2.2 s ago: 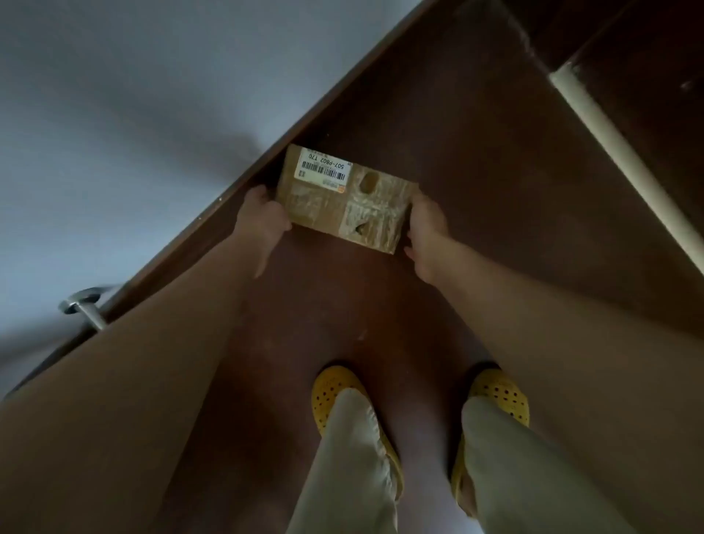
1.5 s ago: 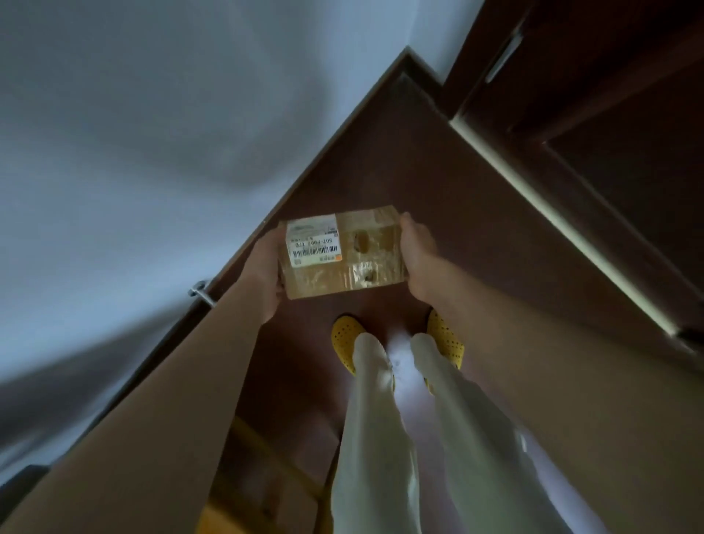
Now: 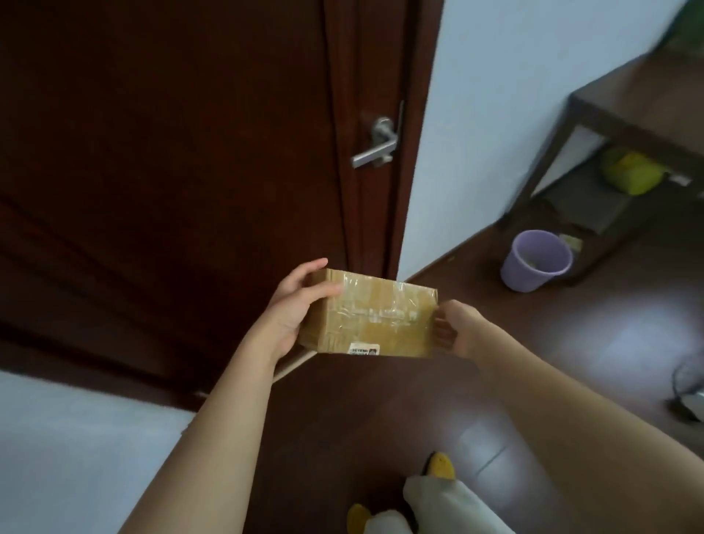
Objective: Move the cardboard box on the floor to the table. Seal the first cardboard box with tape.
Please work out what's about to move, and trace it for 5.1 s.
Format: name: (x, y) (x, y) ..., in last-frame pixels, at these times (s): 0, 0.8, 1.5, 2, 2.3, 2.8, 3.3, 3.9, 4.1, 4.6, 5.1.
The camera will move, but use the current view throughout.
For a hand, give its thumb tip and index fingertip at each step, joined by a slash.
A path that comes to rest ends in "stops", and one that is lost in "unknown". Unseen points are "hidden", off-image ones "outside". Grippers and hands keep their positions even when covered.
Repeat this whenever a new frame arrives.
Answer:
small brown cardboard box with barcode label: (372, 315) (688, 138) outside outside outside outside outside outside outside outside outside
left hand: (342, 285)/(333, 258) (701, 109)/(702, 68) outside outside outside outside outside outside outside outside outside
right hand: (440, 316)/(427, 314) outside outside outside outside outside outside outside outside outside outside

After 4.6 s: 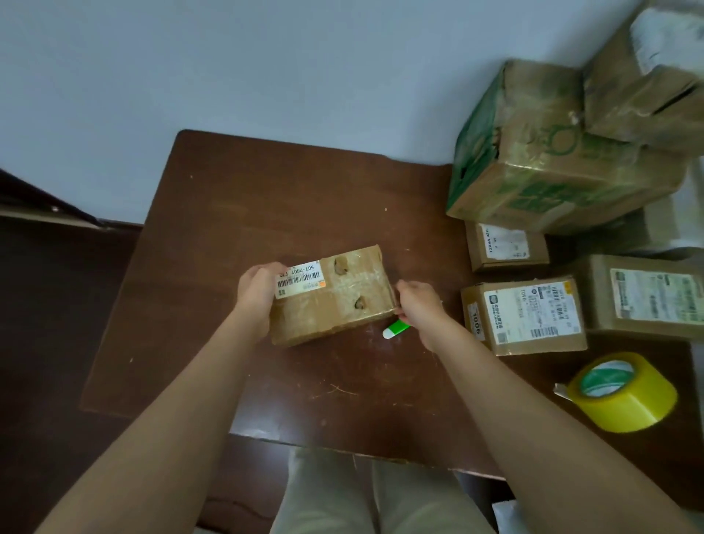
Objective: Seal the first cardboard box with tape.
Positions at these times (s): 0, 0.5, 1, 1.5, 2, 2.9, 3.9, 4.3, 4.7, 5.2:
small brown cardboard box with barcode label: (332, 294) (335, 273) (323, 275) (302, 284) (325, 282) stops
yellow roll of packing tape: (621, 392) (621, 392) (621, 392) (621, 392) (621, 392) (619, 387) (652, 411) (688, 425) (703, 456) (554, 420)
left hand: (289, 271)/(288, 271) (286, 267)/(282, 282) (325, 330)/(334, 337) (256, 323)/(237, 302) (271, 317)/(258, 290) (496, 366)/(507, 369) (517, 415)/(523, 402) (585, 442)/(586, 380) (576, 440)/(583, 396) (429, 379)/(440, 368)
right hand: (400, 281)/(393, 287) (382, 266)/(397, 242) (373, 299)/(373, 268) (353, 322)/(363, 284) (382, 326)/(388, 293) (624, 387)/(651, 404) (592, 412)/(610, 408) (654, 430)/(662, 419) outside/(688, 443) (564, 439)/(548, 420)

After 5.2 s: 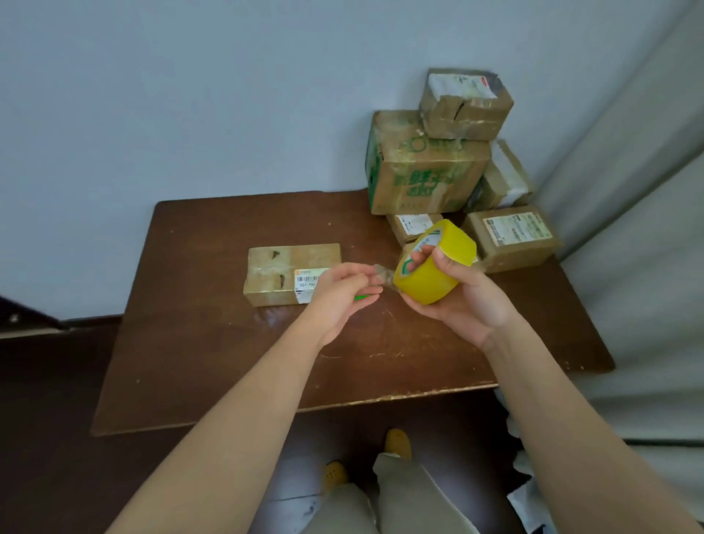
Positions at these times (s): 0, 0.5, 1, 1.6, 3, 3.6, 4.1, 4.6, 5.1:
yellow roll of packing tape: (436, 262) (369, 231) (338, 197) (288, 206) (326, 245) (327, 252) (324, 249) (324, 245) (329, 237)
left hand: (371, 283)/(376, 274) (324, 267)/(322, 268) (282, 262)/(275, 261) (235, 259)/(233, 273) (270, 296)/(257, 254) (273, 293)/(260, 259) (274, 289)/(256, 256) (275, 284)/(256, 251) (248, 226)/(247, 235)
right hand: (431, 252)/(423, 250) (369, 222)/(358, 221) (324, 184)/(321, 181) (270, 221)/(290, 180) (295, 261)/(332, 231) (295, 266)/(333, 238) (292, 262)/(328, 232) (294, 257)/(330, 225) (312, 226)/(353, 218)

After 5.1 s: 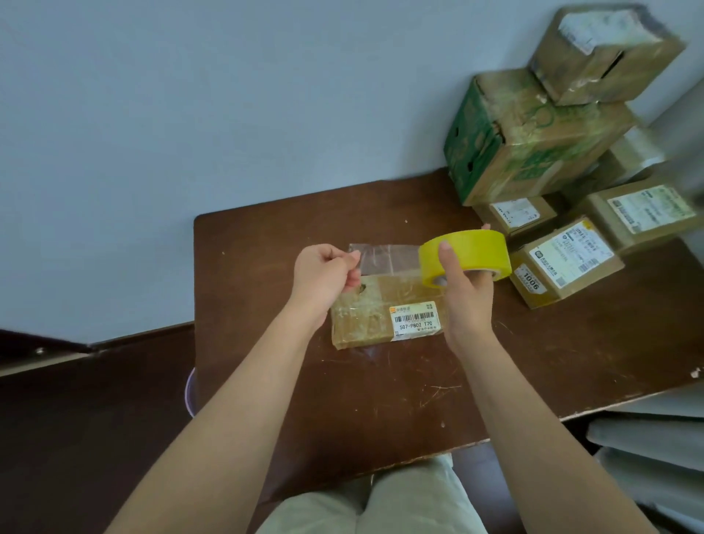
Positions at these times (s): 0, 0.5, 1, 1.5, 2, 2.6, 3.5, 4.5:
yellow roll of packing tape: (464, 258) (504, 281) (502, 290) (490, 296) stops
left hand: (354, 253)/(355, 265) (322, 296)/(323, 304) (324, 308)/(325, 330) (317, 312)/(320, 333) (318, 316)/(319, 336) (323, 319)/(327, 336) (379, 302)/(329, 279) (425, 285)/(406, 270)
right hand: (443, 246)/(485, 227) (473, 259)/(508, 257) (440, 292)/(518, 258) (435, 293)/(509, 262) (431, 296)/(498, 264) (428, 296)/(475, 264) (429, 303)/(467, 273) (448, 294)/(451, 284)

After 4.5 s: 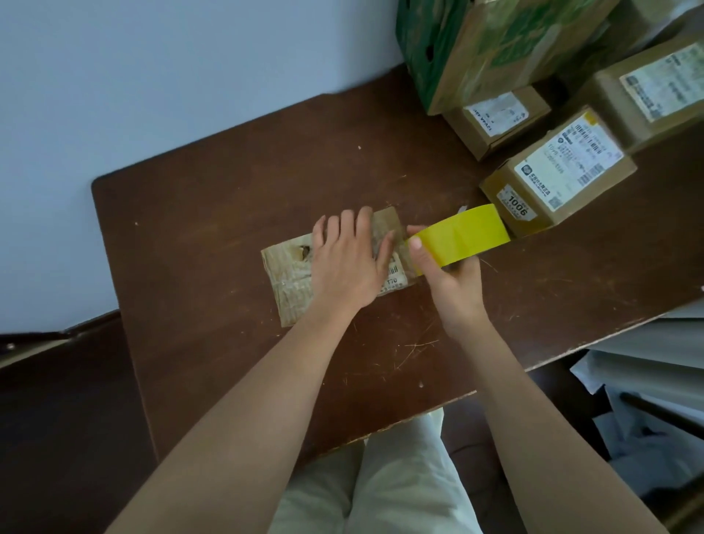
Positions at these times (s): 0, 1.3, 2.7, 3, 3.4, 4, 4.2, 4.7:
small brown cardboard box with barcode label: (336, 266) (310, 243) (320, 244) (342, 273) (300, 284) (286, 294) (293, 300) (286, 292)
yellow roll of packing tape: (459, 238) (449, 196) (413, 183) (403, 204) (356, 226) (322, 239) (331, 233) (349, 238)
left hand: (385, 232)/(362, 214) (379, 264)/(322, 162) (284, 202)/(253, 181) (309, 184)/(306, 194) (281, 209)/(265, 217) (244, 238)/(247, 223) (259, 236)/(244, 235) (276, 236)/(251, 248)
right hand: (411, 242)/(412, 231) (424, 183)/(425, 165) (352, 201)/(370, 198) (340, 214)/(344, 187) (279, 234)/(296, 252) (287, 206)/(271, 225) (275, 245)/(274, 249) (312, 217)/(306, 227)

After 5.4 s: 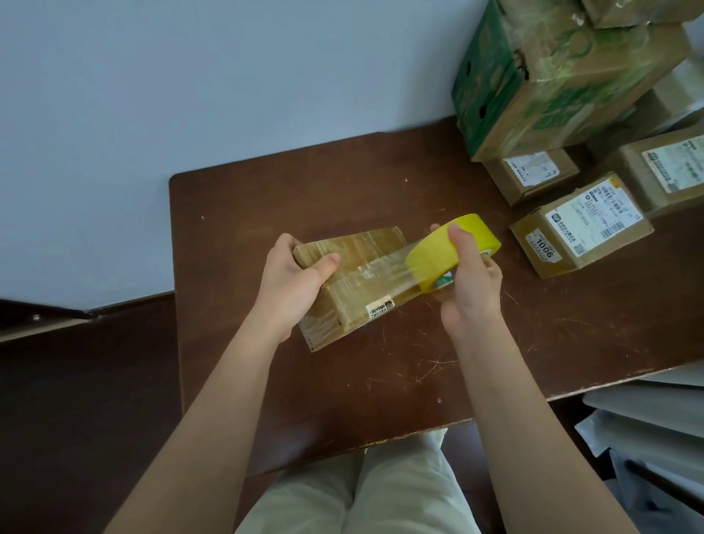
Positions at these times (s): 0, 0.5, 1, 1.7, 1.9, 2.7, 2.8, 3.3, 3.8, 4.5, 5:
small brown cardboard box with barcode label: (354, 285) (358, 286) (355, 287) (340, 302) (345, 297) (345, 301) (344, 300) (350, 297) (338, 296) (332, 289) (343, 246)
yellow roll of packing tape: (453, 252) (497, 246) (506, 236) (496, 243) (489, 243) (461, 272) (455, 269) (451, 270) (450, 269) (445, 258) (436, 207)
left hand: (335, 250)/(309, 258) (318, 253)/(298, 263) (312, 255)/(293, 265) (302, 272)/(282, 280) (302, 270)/(283, 281) (304, 293)/(302, 289) (300, 294)/(304, 287) (336, 275)/(312, 265) (378, 251)/(349, 236) (384, 236)/(377, 233) (384, 190)/(359, 175)
right hand: (439, 230)/(438, 235) (457, 231)/(481, 221) (453, 235)/(473, 238) (440, 245)/(459, 251) (436, 245)/(453, 254) (418, 273)/(435, 291) (416, 272)/(431, 291) (410, 274)/(427, 293) (409, 272)/(424, 294) (417, 256)/(424, 263) (392, 213)/(433, 156)

